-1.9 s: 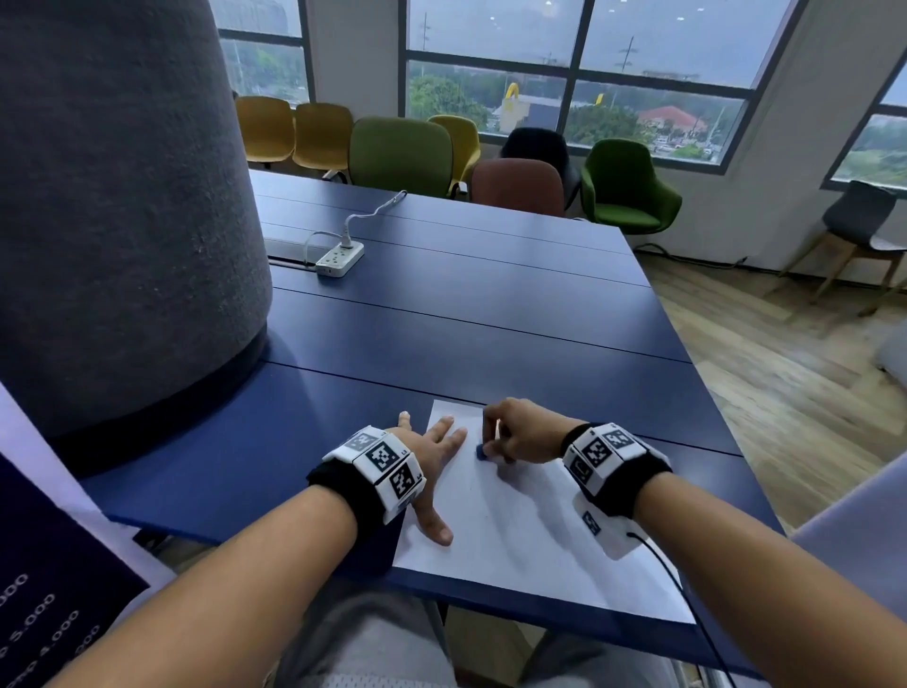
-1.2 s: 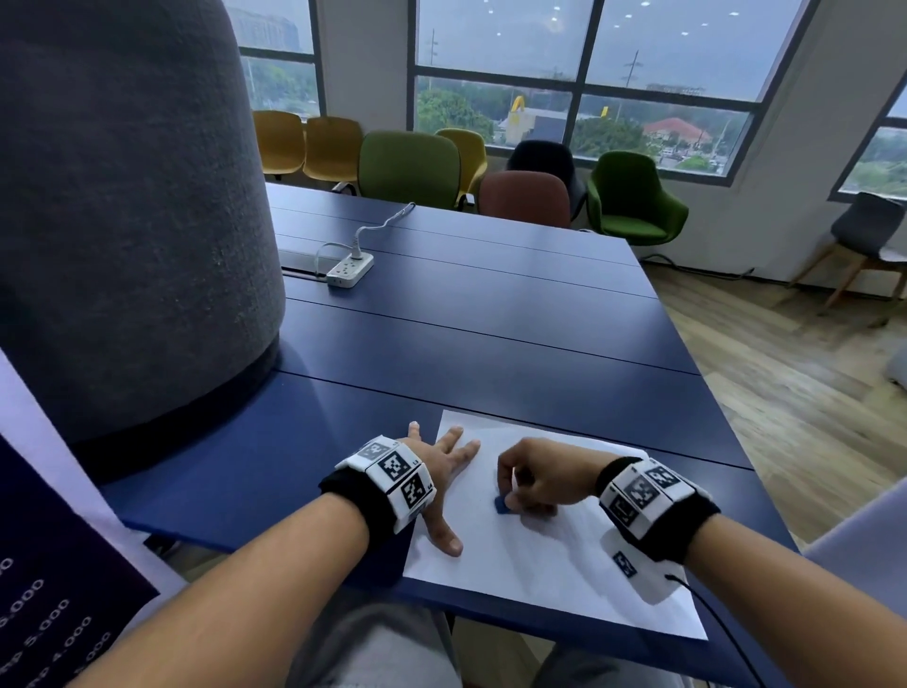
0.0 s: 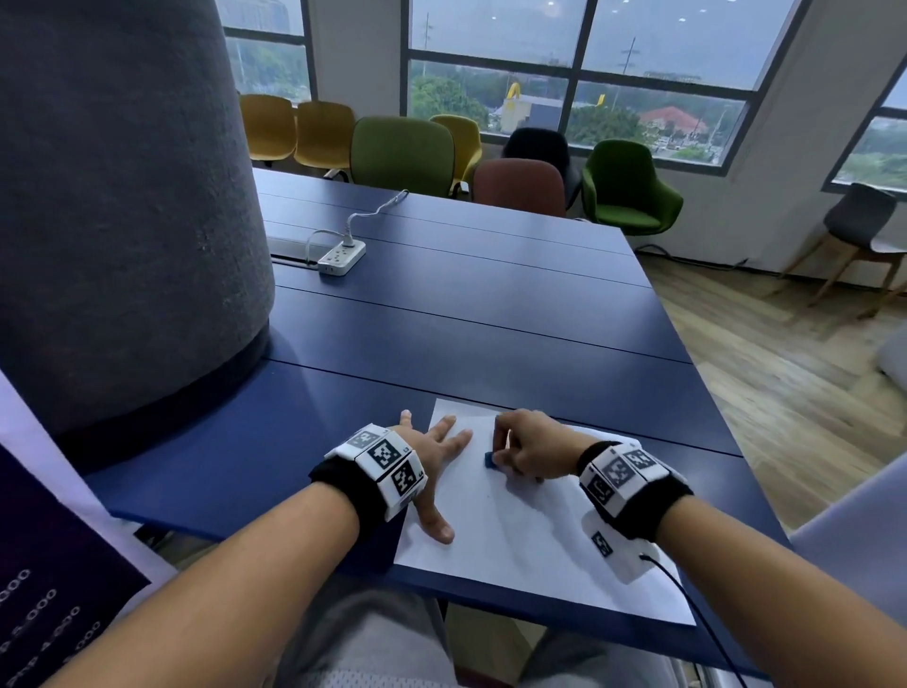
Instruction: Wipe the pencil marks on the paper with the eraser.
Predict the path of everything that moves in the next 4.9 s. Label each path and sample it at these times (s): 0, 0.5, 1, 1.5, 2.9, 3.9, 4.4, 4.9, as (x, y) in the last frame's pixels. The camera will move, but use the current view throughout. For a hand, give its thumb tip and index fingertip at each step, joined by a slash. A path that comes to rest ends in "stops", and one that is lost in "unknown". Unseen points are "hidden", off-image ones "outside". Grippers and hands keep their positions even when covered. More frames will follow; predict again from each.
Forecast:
small blue eraser: (490, 460) (494, 444) (478, 448) (492, 461) (501, 472) (501, 449) (516, 521) (507, 496)
right hand: (493, 460)/(503, 458) (492, 441)/(503, 439) (481, 441)/(491, 438) (495, 462)/(504, 456) (501, 473)/(510, 467) (502, 449)/(509, 443) (521, 517)/(525, 513) (510, 496)/(517, 489)

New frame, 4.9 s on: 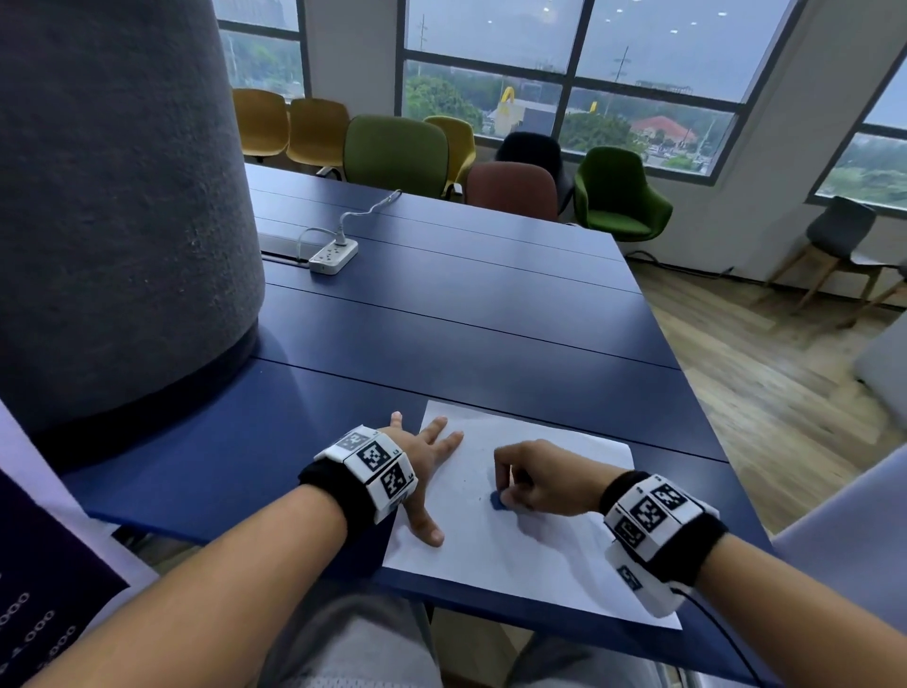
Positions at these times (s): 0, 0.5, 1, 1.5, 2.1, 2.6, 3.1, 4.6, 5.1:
small blue eraser: (497, 499) (515, 541) (516, 540) (493, 480) (476, 461) (501, 449) (503, 485) (528, 550) (525, 551)
right hand: (501, 500)/(507, 493) (519, 532)/(525, 530) (514, 533)/(529, 531) (491, 477)/(505, 474) (476, 460)/(491, 459) (500, 451)/(514, 448) (503, 484)/(515, 477) (522, 533)/(536, 536) (518, 532)/(534, 534)

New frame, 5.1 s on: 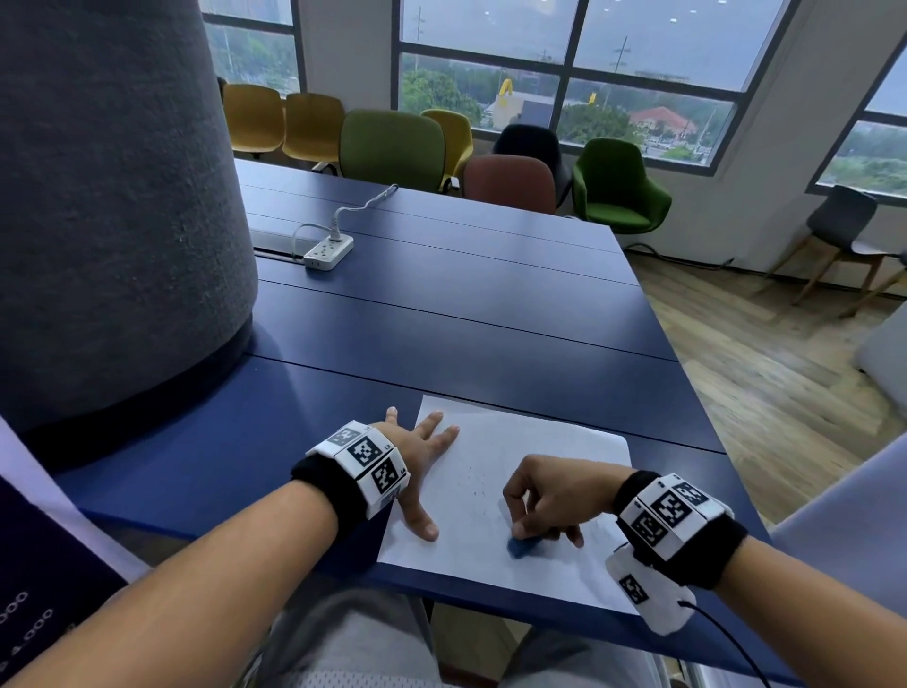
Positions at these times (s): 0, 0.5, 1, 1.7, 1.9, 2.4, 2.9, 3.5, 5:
small blue eraser: (520, 545) (524, 539) (503, 452) (516, 494) (532, 469) (575, 543) (585, 539) (584, 540) (595, 524)
left hand: (426, 541)/(452, 427) (427, 542)/(452, 428) (428, 542)/(453, 428) (427, 542)/(453, 427) (426, 544)/(452, 429) (419, 501)/(422, 418) (607, 609)/(579, 524) (559, 581)/(531, 502) (486, 511)/(483, 432)
right hand: (513, 526)/(529, 528) (517, 519)/(533, 522) (504, 439)/(517, 446) (516, 478)/(526, 485) (535, 466)/(541, 469) (573, 553)/(581, 551) (582, 549)/(579, 533) (584, 547)/(585, 541) (595, 539)/(599, 535)

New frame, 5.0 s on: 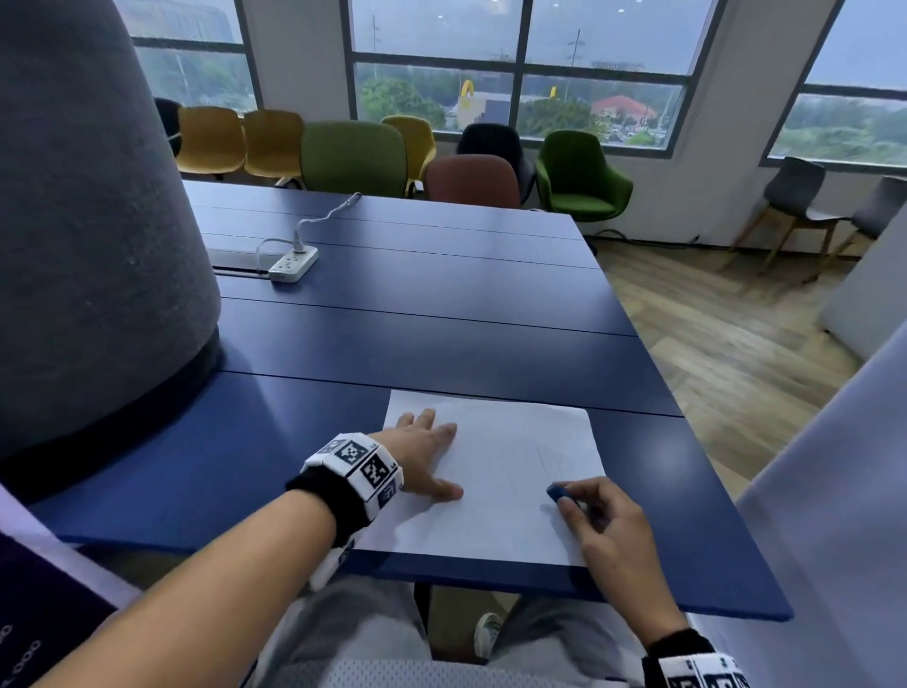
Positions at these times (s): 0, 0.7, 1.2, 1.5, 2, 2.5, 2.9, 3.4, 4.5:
small blue eraser: (558, 492) (478, 430) (470, 430) (471, 439) (474, 437) (476, 445) (469, 435) (481, 474) (480, 474)
right hand: (560, 505)/(563, 501) (481, 435)/(479, 413) (476, 434)/(471, 426) (480, 441)/(474, 437) (483, 439)/(476, 435) (485, 446)/(477, 442) (477, 439)/(469, 435) (495, 468)/(481, 472) (492, 474)/(480, 472)

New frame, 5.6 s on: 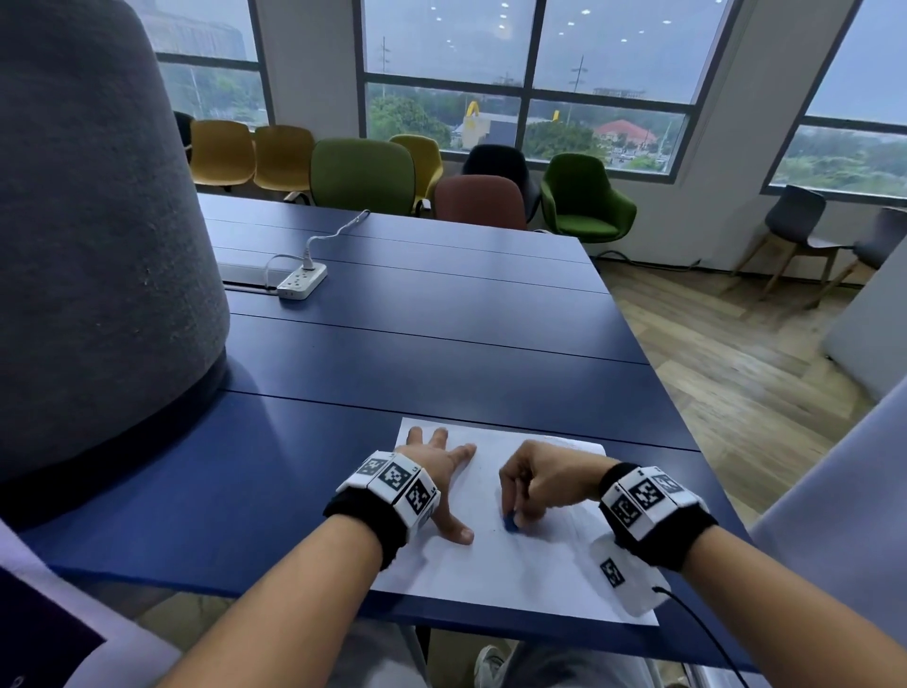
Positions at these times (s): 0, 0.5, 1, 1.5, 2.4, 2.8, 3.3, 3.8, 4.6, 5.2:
small blue eraser: (510, 522) (510, 520) (493, 474) (505, 500) (502, 497) (523, 551) (517, 524) (506, 487) (509, 476) (515, 486)
right hand: (527, 519)/(511, 518) (522, 515)/(507, 514) (504, 476)/(495, 471) (513, 496)/(509, 494) (514, 499)/(510, 494) (537, 543)/(528, 542) (525, 527)/(531, 524) (507, 486)/(513, 484) (517, 473)/(514, 474) (523, 477)/(520, 481)

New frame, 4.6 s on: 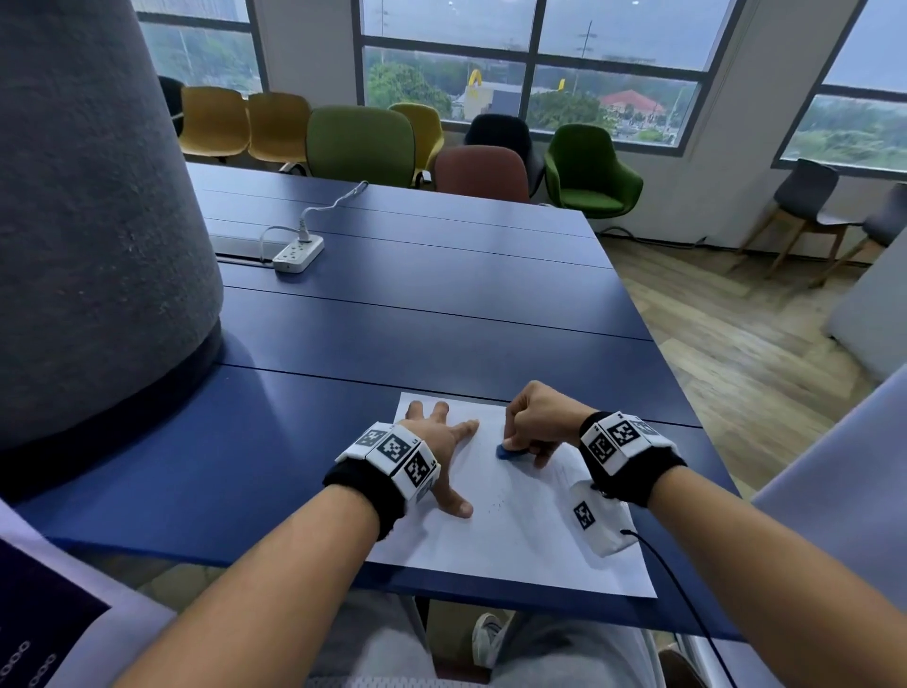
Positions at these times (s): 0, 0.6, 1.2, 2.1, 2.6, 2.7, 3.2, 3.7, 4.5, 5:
small blue eraser: (509, 451) (515, 461) (512, 457) (521, 470) (518, 450) (525, 472) (520, 439) (519, 458) (530, 502) (520, 468)
right hand: (517, 448)/(514, 449) (523, 452)/(520, 456) (513, 456)/(518, 453) (526, 461)/(524, 462) (525, 447)/(523, 450) (530, 463)/(527, 466) (524, 434)/(525, 438) (523, 453)/(524, 455) (533, 490)/(529, 493) (526, 461)/(521, 466)

